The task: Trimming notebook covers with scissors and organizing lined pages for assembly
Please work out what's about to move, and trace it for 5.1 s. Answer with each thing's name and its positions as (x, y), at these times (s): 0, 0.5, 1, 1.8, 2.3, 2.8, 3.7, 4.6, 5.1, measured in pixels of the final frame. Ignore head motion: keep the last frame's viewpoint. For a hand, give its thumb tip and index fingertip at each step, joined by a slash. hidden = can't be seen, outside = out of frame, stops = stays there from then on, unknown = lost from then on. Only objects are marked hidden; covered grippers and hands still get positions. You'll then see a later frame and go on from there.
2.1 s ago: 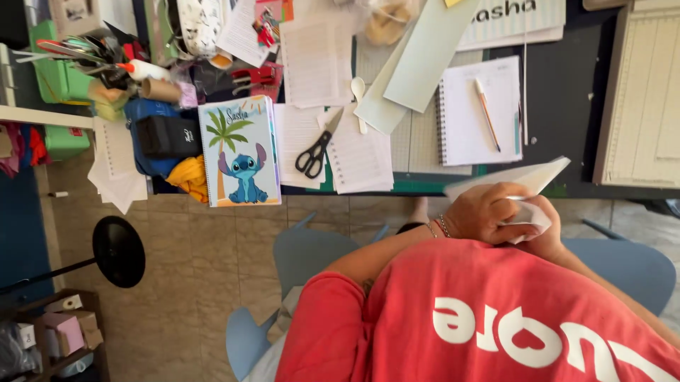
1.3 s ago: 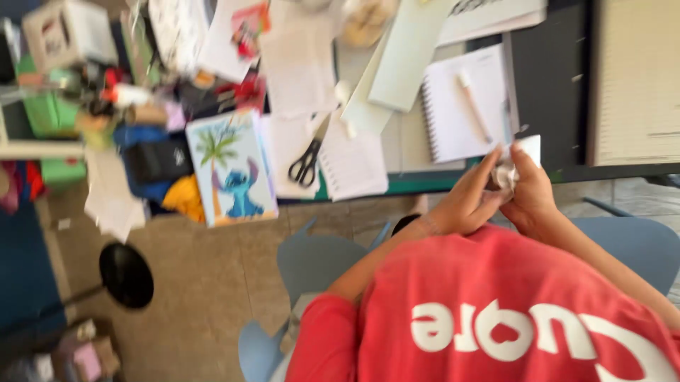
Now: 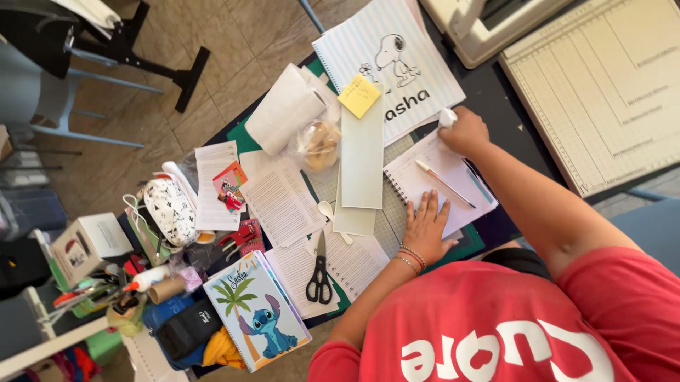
crumpled white paper scrap: (447, 118) (620, 79) outside outside hidden hidden hidden hidden hidden
red-and-black handled scissors: hidden outside outside outside outside outside (640, 111) outside outside
left hand: (456, 243)/(447, 202) (466, 220)/(451, 192) (619, 130)/(615, 111) (639, 146)/(636, 94) (647, 147)/(643, 93) outside/(664, 91) (549, 195)/(539, 167) (661, 108)/(651, 92) outside
right hand: (440, 131)/(448, 117) (595, 102)/(594, 79) outside outside outside outside (612, 137)/(627, 120) outside outside

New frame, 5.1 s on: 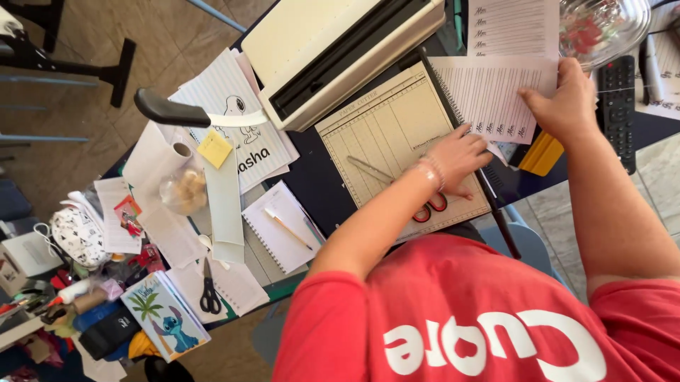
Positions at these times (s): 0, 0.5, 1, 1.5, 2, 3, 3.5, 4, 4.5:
lined practice sheet marked Mm: (494, 98) (490, 98) (569, 70) (418, 114) (389, 192) (367, 177) (371, 175) (366, 177) (376, 172)
lined practice sheet marked Mm: (512, 28) (511, 29) (642, 20) (512, 87) (420, 133) (351, 121) (353, 121) (344, 125) (348, 120)
thin white paper strip: hidden hidden hidden (580, 99) (580, 99) (450, 112) (455, 128) (460, 143) (482, 144)
left hand: (471, 199)/(489, 154) (478, 182)/(476, 161) (476, 185)/(468, 164) (397, 135)/(394, 126) (373, 177)/(372, 165) (352, 180)/(316, 163) (349, 180)/(320, 165) (343, 183)/(315, 165) (356, 170)/(334, 151)
right hand: (520, 88)/(551, 73) (536, 89)/(551, 83) (656, 66)/(665, 53) (508, 136)/(511, 125) (430, 196)/(419, 184) (464, 153)/(471, 141) (460, 156)/(473, 146) (463, 161)/(475, 156) (463, 164)/(475, 156)

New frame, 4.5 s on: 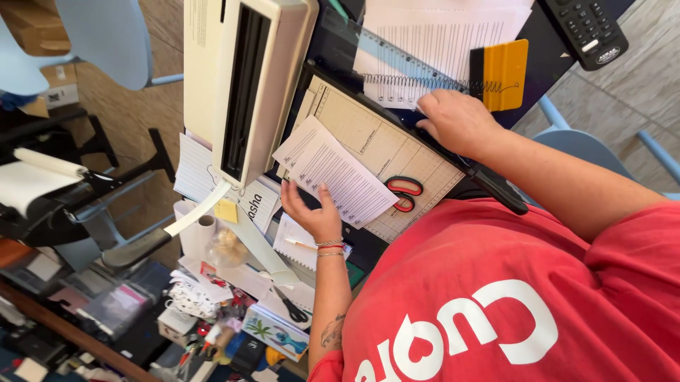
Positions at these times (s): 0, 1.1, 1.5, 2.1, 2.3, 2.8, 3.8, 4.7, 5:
lined practice sheet marked Mm: (342, 178) (347, 187) (341, 184) (333, 171) (328, 178) (303, 203) (274, 248) (191, 288) (191, 288)
stack of lined pages: (441, 45) (441, 45) (441, 45) (441, 45) (441, 45) (407, 47) (357, 116) (296, 276) (269, 296)
thin white paper strip: (416, 109) (410, 115) (545, 144) hidden hidden hidden hidden hidden hidden
left hand: (325, 184)/(295, 180) (383, 174)/(368, 158) (376, 177)/(361, 163) (338, 199)/(316, 191) (336, 203)/(313, 196) (336, 201)/(312, 194) (367, 192)/(343, 171) (303, 229)/(298, 232) (292, 241)/(285, 232)
right hand: (423, 126)/(431, 111) (451, 123)/(450, 124) (562, 152)/(553, 163) (601, 12)/(603, 27) outside/(646, 11) (517, 15)/outside (483, 46)/(473, 20) (343, 192)/(343, 186) (325, 209)/(316, 216)

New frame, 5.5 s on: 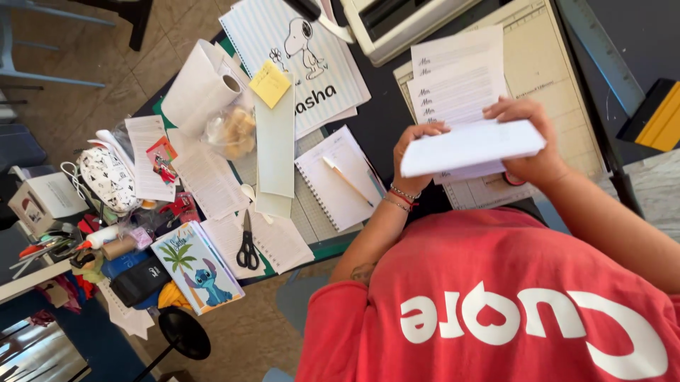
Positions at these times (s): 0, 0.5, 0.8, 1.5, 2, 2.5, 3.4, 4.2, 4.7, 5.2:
stack of lined pages: (473, 147) (453, 140) (455, 122) (500, 54) (522, 76) (514, 98) (522, 86) (508, 96) (489, 96) (481, 92)
left hand: (440, 149)/(436, 134) (428, 161)/(419, 155) (434, 142)/(421, 128) (437, 97)/(396, 68) (466, 100)/(459, 78) (468, 100)/(465, 96) (441, 103)/(466, 71) (446, 87)/(467, 91) (475, 98)/(463, 88) (464, 92)/(446, 82)
right hand: (495, 145)/(505, 123) (482, 148)/(495, 142) (479, 132)/(498, 118) (526, 70)/(575, 18) (532, 91)/(563, 63) (529, 97)/(543, 90) (528, 95)/(537, 83) (519, 118)/(531, 102) (519, 107)/(529, 83) (526, 116)/(524, 100)

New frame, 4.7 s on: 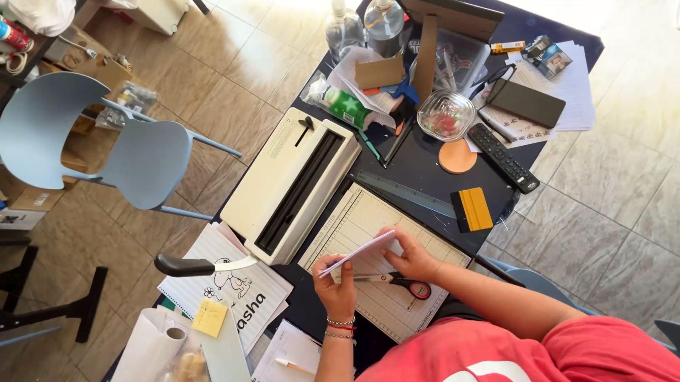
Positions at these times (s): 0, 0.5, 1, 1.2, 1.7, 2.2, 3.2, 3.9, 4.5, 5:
stack of lined pages: (359, 255) (356, 253) (383, 306) (375, 325) (383, 336) (365, 227) (389, 283) (387, 341) (392, 369) (404, 362)
left hand: (347, 262)/(338, 259) (340, 261)/(327, 260) (358, 333)/(340, 307) (353, 349)/(333, 326) (362, 357)/(348, 325) (332, 255)/(327, 247) (322, 303)/(324, 292) outside/(321, 370) outside outside
right hand: (383, 250)/(377, 235) (398, 251)/(389, 242) (409, 307)/(403, 280) (401, 332)/(394, 299) (391, 306)/(409, 301) (389, 210)/(390, 206) (424, 258)/(416, 242) (432, 297)/(419, 268) (441, 319)/(422, 282) (456, 306)/(441, 271)

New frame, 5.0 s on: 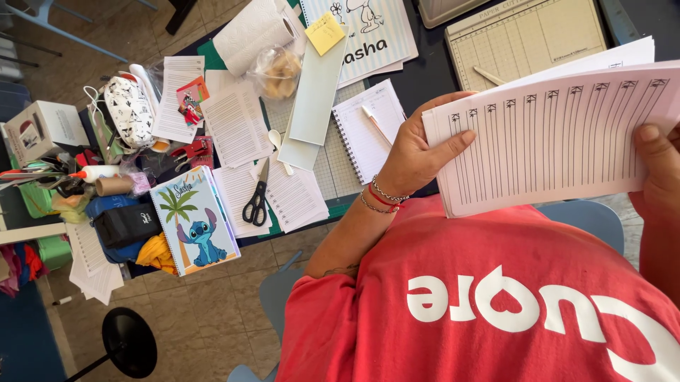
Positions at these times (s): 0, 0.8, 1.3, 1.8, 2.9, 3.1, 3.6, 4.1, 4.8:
stack of lined pages: (550, 134) (500, 103) (549, 42) (553, 31) (534, 41) (529, 42) (518, 38) (517, 30) (595, 42)
left hand: (471, 136)/(470, 100) (479, 79)/(471, 74) (512, 39)/outside (498, 40)/(498, 37) (500, 40)/(500, 42) (496, 49)/(498, 45) (487, 48)/(488, 44) (481, 52)/(478, 46) (502, 121)/(511, 91)
right hand: (643, 126)/(648, 93) (522, 122)/(539, 95) (619, 45)/(592, 23) (604, 29)/(614, 16) (569, 50)/(571, 35) (568, 47)/(568, 36) (562, 45)/(561, 35) (564, 36)/(570, 22) (622, 95)/(638, 60)

